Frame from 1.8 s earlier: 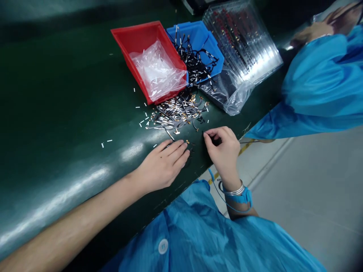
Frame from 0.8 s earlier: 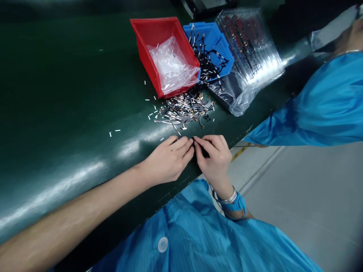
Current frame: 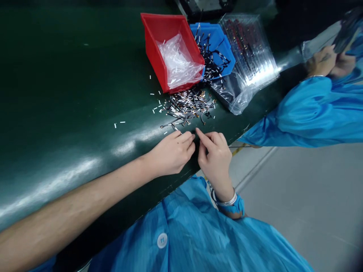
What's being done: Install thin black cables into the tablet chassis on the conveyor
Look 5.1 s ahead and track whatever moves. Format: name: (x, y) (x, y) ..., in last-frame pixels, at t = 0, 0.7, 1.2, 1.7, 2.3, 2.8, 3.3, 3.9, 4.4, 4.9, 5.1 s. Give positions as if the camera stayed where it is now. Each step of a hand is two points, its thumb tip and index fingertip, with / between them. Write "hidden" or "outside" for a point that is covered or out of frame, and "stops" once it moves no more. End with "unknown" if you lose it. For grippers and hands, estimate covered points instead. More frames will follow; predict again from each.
left hand: (191, 152)/(193, 143) (192, 148)/(195, 140) (191, 140)/(201, 128) (192, 141)/(192, 141) (192, 154)/(195, 146) (192, 154)/(195, 147) (192, 154)/(194, 146) (193, 151)/(198, 141) (194, 159)/(199, 141) (194, 159)/(200, 141) unknown
right hand: (202, 140)/(191, 130) (209, 118)/(207, 124) (215, 138)/(212, 141) (209, 127)/(204, 129) (208, 126)/(205, 125) (198, 131)/(195, 133) (201, 136)/(192, 134) (207, 136)/(196, 130) (211, 118)/(210, 121) (203, 126)/(202, 129) (203, 127)/(199, 130)

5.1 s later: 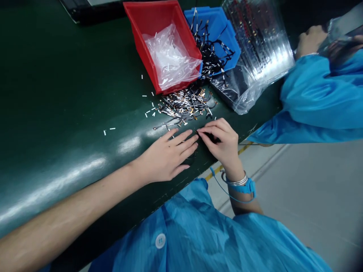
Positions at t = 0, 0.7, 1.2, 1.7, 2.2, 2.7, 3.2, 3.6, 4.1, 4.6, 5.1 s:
black tablet chassis with silver panels: (96, 6) (96, 6) (96, 6) (96, 6) (96, 6) (96, 6) (96, 6) (96, 6) outside outside (93, 152)
thin black cable: hidden hidden hidden hidden (138, 142) (138, 104) (112, 117) (165, 71) (202, 90) (196, 122) (103, 195)
right hand: (200, 131)/(196, 133) (207, 133)/(196, 132) (199, 139)/(196, 142) (203, 129)/(200, 137) (144, 139)/(137, 140) (152, 60)/(146, 76) (106, 123)/(108, 127) (163, 67)/(139, 40) (207, 90)/(193, 76) (200, 115)/(196, 119) (86, 190)/(99, 173)

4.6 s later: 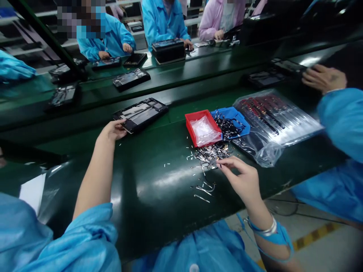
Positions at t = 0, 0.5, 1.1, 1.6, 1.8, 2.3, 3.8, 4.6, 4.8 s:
black tablet chassis with silver panels: (141, 115) (160, 173) (167, 186) (167, 186) (167, 186) (167, 186) (167, 186) (149, 182) (144, 151)
thin black cable: (217, 166) (176, 187) (140, 194) (143, 194) (144, 193) (145, 192) (148, 188) (136, 175) (133, 147)
left hand: (124, 112)/(127, 113) (164, 218)/(165, 198) (136, 223)/(136, 207) (142, 217)/(141, 202) (141, 216)/(140, 200) (140, 216)/(142, 201) (151, 216)/(151, 193) (136, 213)/(131, 192) (135, 169)/(129, 159)
right hand: (219, 163)/(217, 165) (173, 182)/(176, 178) (141, 189)/(143, 185) (141, 188)/(144, 186) (142, 187)/(146, 186) (145, 185)/(148, 185) (153, 186)/(147, 183) (188, 182)/(182, 184) (223, 174)/(218, 174)

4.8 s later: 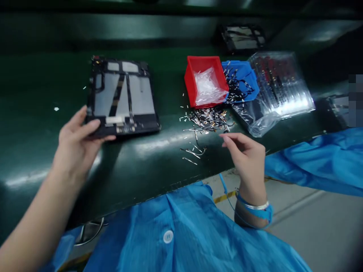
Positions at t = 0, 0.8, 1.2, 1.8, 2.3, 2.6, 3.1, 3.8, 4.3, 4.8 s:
black tablet chassis with silver panels: (123, 97) (129, 32) (129, 32) (129, 32) (129, 32) (129, 32) (129, 32) hidden hidden hidden
thin black cable: hidden hidden hidden (204, 128) (201, 132) (200, 138) (201, 141) (210, 134) (215, 135) hidden
left hand: (107, 121)/(97, 107) (191, 150)/(198, 138) (197, 159)/(199, 149) (198, 126)/(195, 131) (190, 134)/(189, 138) (192, 142)/(190, 144) (195, 138)/(190, 144) (195, 144)/(199, 143) (206, 151)/(210, 144) (206, 157)/(210, 150)
right hand: (222, 137)/(216, 137) (212, 136)/(208, 135) (223, 134)/(218, 135) (215, 125)/(210, 126) (218, 124)/(210, 125) (219, 125)/(212, 125) (207, 143)/(204, 147) (216, 139)/(216, 140) (218, 136)/(216, 137) (232, 135)/(229, 137)

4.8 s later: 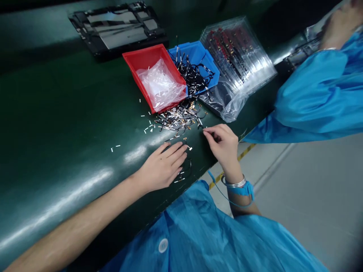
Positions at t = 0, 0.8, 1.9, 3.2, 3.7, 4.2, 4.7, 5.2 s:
left hand: (183, 167)/(186, 155) (184, 168)/(187, 154) (184, 168)/(188, 154) (171, 155)/(176, 146) (175, 196)/(179, 176) (178, 185)/(181, 163) (169, 163)/(170, 151) (170, 153)/(171, 155)
right hand: (205, 132)/(202, 134) (198, 136)/(198, 140) (187, 137)/(187, 141) (179, 150)/(182, 152) (183, 156)/(184, 158) (203, 142)/(200, 142) (188, 151)/(186, 152) (182, 150)/(181, 148)

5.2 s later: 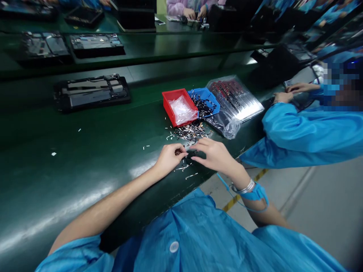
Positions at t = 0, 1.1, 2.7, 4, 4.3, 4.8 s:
black tablet chassis with silver panels: (92, 92) (92, 92) (92, 92) hidden (60, 92) (108, 140)
thin black cable: (186, 152) (179, 140) (168, 127) (182, 123) (182, 127) (183, 134)
left hand: (185, 154)/(186, 156) (185, 140)/(185, 144) (170, 130)/(165, 111) unknown
right hand: (194, 152)/(194, 151) (181, 138)/(176, 135) (174, 119)/(170, 123) (183, 118)/(178, 116) (183, 121)/(178, 120) (183, 126)/(178, 127)

